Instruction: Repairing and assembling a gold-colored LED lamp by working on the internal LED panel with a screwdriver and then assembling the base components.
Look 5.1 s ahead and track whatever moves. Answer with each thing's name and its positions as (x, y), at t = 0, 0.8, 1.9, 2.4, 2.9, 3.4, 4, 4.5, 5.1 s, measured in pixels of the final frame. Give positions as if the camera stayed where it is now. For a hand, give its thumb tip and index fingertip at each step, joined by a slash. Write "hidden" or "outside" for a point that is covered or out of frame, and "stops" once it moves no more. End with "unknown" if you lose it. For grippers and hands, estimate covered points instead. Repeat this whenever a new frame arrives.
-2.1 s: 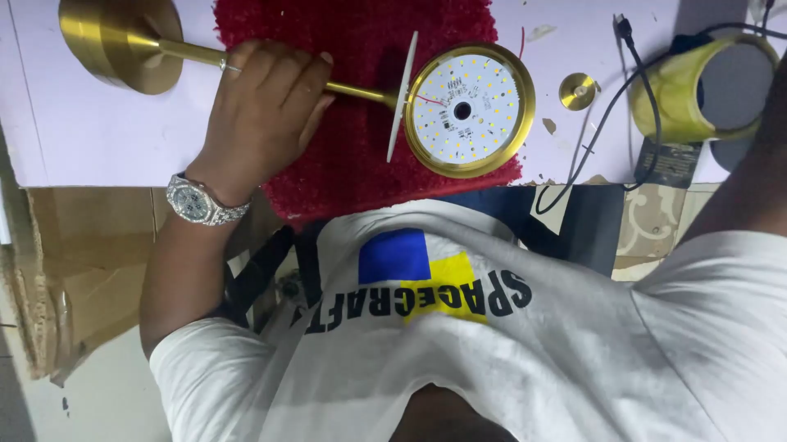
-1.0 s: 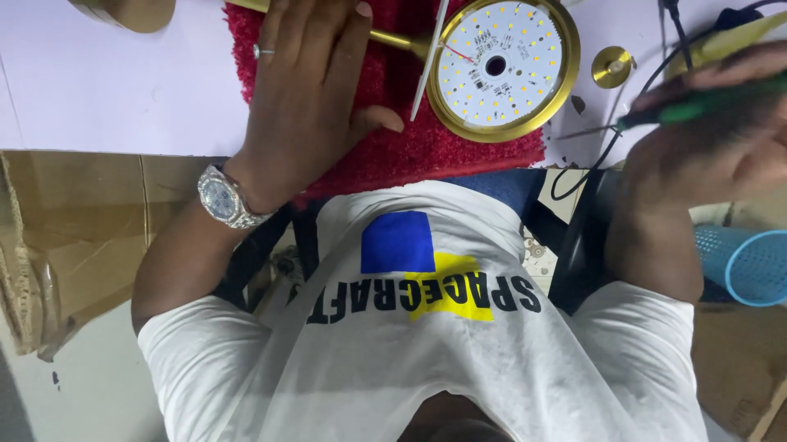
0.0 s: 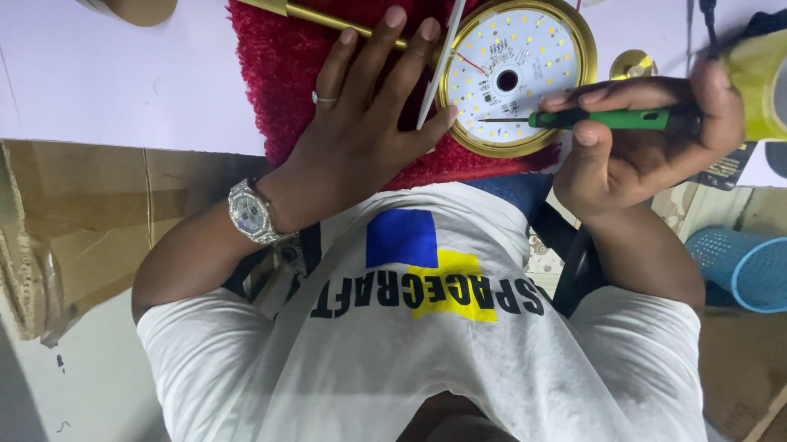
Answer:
green and black screwdriver: (603, 119) (572, 125) (614, 100) (586, 129) (583, 142) (713, 167) (663, 120) (670, 147) (676, 148)
round white LED panel: (508, 80) (508, 80) (503, 83) (494, 95) (489, 108) (491, 114) stops
round gold lamp housing: (516, 79) (511, 81) (515, 81) (506, 94) (503, 110) stops
gold lamp stand with white disc: (291, 9) (321, 21) (289, 12) (283, 20) (283, 31) (281, 34) (286, 30) stops
left hand: (436, 107)/(454, 97) (443, 110)/(450, 86) (436, 112)/(454, 98) (454, 162)/(436, 101) (434, 118)/(428, 105) (426, 123)/(425, 72) (433, 123)/(432, 76) (431, 128)/(427, 75) (428, 126)/(428, 72)
right hand: (602, 119)/(718, 81) (573, 121)/(646, 100) (567, 99)/(625, 26) (545, 128)/(579, 77) (548, 146)/(577, 104) (781, 169)/(719, 137) (755, 95)/(664, 105) (723, 143)/(674, 124) (734, 143)/(680, 130)

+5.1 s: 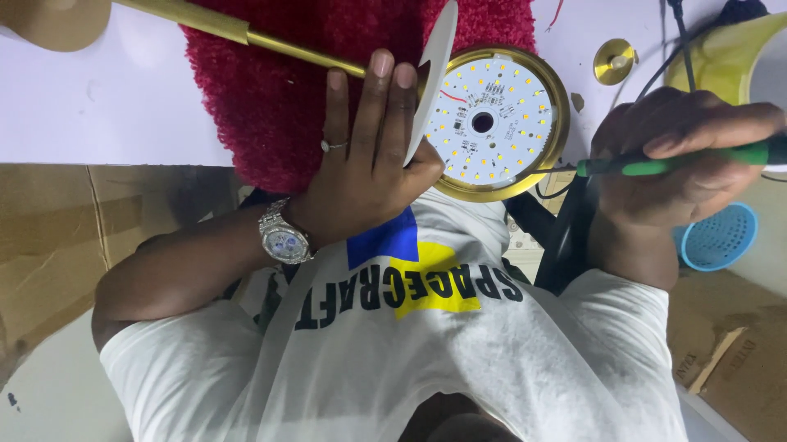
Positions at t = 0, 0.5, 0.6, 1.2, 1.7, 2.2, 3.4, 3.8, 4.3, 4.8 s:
green and black screwdriver: (670, 162) (668, 168) (669, 159) (664, 200) (704, 162) (584, 216) (628, 202) (645, 198) (684, 174) (680, 116)
left hand: (411, 134)/(412, 79) (413, 134)/(408, 98) (412, 138)/(409, 96) (410, 140)/(407, 84) (472, 174)/(399, 151) (421, 127)/(417, 91) (432, 134)/(413, 101) (484, 191)/(405, 146) (480, 193)/(404, 150) (473, 232)/(400, 153)
right hand: (733, 164)/(671, 141) (709, 180)/(668, 151) (703, 187)/(666, 150) (705, 229)/(676, 178) (773, 165)/(728, 152) (561, 258)/(593, 210) (636, 240)/(658, 199) (668, 243)/(670, 198) (742, 208)/(718, 155) (772, 108)/(708, 93)

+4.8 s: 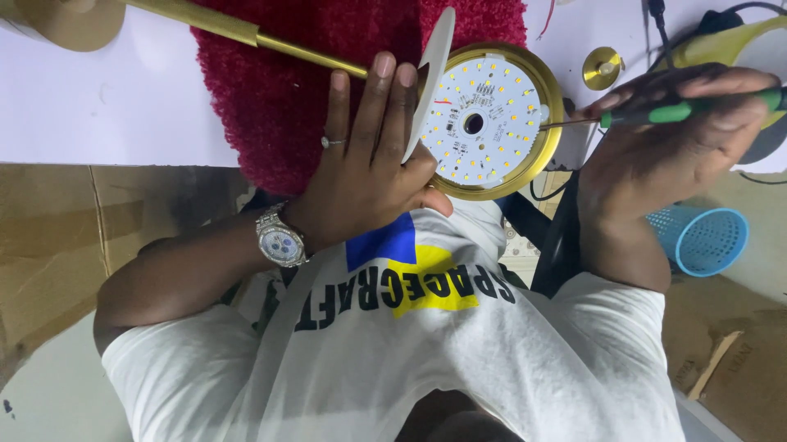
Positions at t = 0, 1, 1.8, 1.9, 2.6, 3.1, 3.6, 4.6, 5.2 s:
green and black screwdriver: (664, 113) (634, 103) (627, 136) (640, 127) (651, 64) (599, 53) (587, 47) (595, 55) (582, 101)
left hand: (471, 227)/(400, 151) (468, 184)/(405, 144) (469, 185)/(403, 136) (469, 186)/(404, 138) (470, 186)/(403, 131) (471, 185)/(401, 138) (471, 180)/(402, 143) (470, 183)/(399, 146) (469, 191)/(403, 119)
right hand: (747, 104)/(689, 92) (686, 82)/(646, 86) (645, 151)/(641, 121) (667, 142)/(649, 109) (713, 46)/(669, 43) (657, 16)/(630, 23) (619, 20)/(623, 1) (638, 31)/(651, 10) (538, 107)/(543, 112)

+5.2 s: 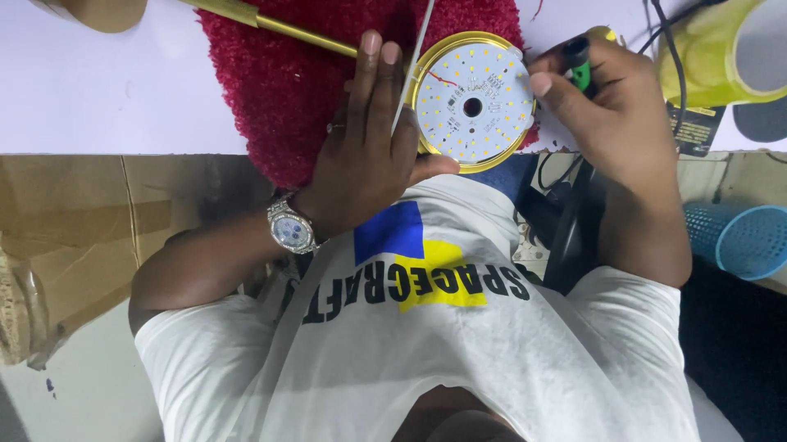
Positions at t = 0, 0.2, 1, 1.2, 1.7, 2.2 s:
green and black screwdriver: (578, 68) (559, 78) (557, 69) (565, 64) (574, 58) hidden
round white LED panel: (473, 107) (473, 106) (480, 99) (486, 95) (492, 92) (486, 87)
round gold lamp housing: (471, 103) (469, 104) (471, 103) (474, 101) (473, 104) (471, 120)
left hand: (470, 167)/(401, 95) (472, 179)/(396, 117) (472, 175)/(414, 68) (474, 172)/(412, 67) (470, 174)/(411, 79) (463, 170)/(411, 93)
right hand: (534, 76)/(540, 83) (510, 95)/(522, 91) (517, 76)/(520, 93) (521, 70)/(529, 101) (532, 67)/(563, 109) (537, 80)/(547, 114)

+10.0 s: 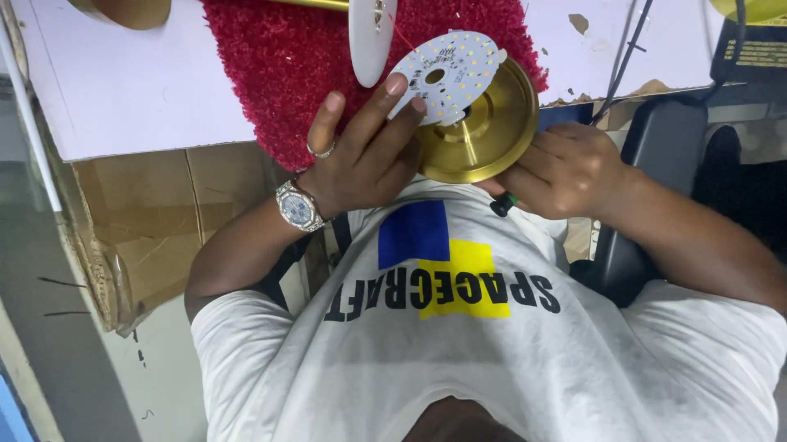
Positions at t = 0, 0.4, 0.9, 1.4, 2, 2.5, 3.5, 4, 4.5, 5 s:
green and black screwdriver: (508, 200) (490, 143) (470, 146) (471, 156) (469, 165) (485, 156) (557, 94) (555, 170) (464, 135) (439, 165)
round white LED panel: (440, 76) (441, 39) (436, 42) (433, 63) (433, 83) (452, 48) (431, 97) (435, 68) stops
round gold lamp housing: (471, 118) (464, 83) (458, 84) (460, 87) (453, 102) (457, 67) (441, 103) (449, 93) (421, 51) (444, 94)
left hand: (418, 128)/(416, 136) (436, 102)/(410, 88) (443, 109)/(412, 94) (430, 93)/(407, 108) (385, 114)/(403, 127) (436, 70)/(414, 54) (431, 144)/(433, 145) (427, 111)/(416, 72) (395, 85)/(383, 32) (414, 118)/(410, 91)
right hand: (490, 167)/(523, 176) (496, 113)/(504, 105) (473, 114)/(470, 122) (462, 115)/(476, 126) (476, 129)/(482, 134) (453, 123)/(478, 104) (533, 86)/(522, 70) (531, 125)/(547, 121) (419, 107)/(448, 65) (436, 121)/(454, 139)

